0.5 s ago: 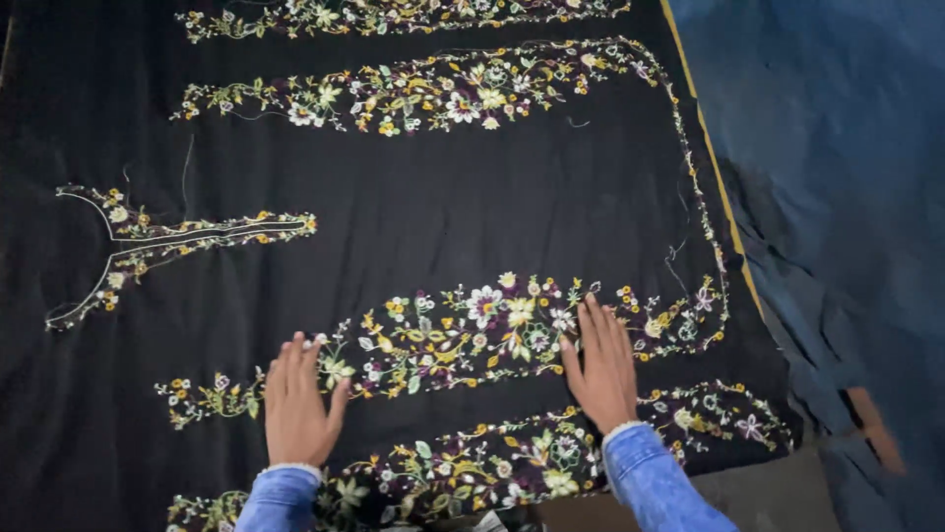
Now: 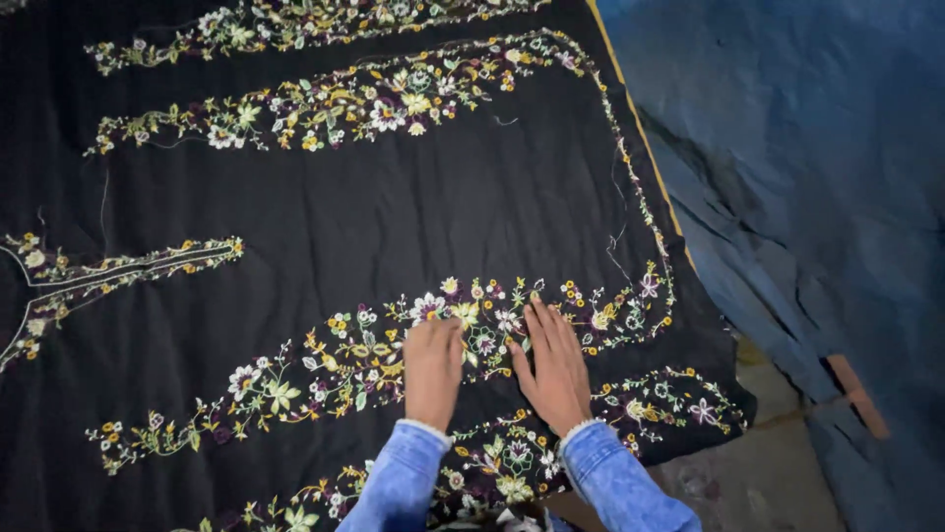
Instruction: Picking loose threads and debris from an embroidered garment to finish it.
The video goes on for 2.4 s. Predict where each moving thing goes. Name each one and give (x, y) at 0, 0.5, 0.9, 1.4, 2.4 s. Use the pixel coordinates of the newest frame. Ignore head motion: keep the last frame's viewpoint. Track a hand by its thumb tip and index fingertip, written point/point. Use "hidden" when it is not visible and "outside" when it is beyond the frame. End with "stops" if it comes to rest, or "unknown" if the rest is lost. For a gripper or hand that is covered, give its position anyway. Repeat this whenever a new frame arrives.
left hand: (459, 334)/(461, 323) (483, 313)/(483, 298) (480, 313)/(484, 297) (590, 294)/(620, 272) (642, 298)/(637, 294)
right hand: (513, 344)/(526, 306) (535, 347)/(541, 312) (631, 289)/(645, 277) (603, 328)/(608, 329) (666, 272)/(654, 249)

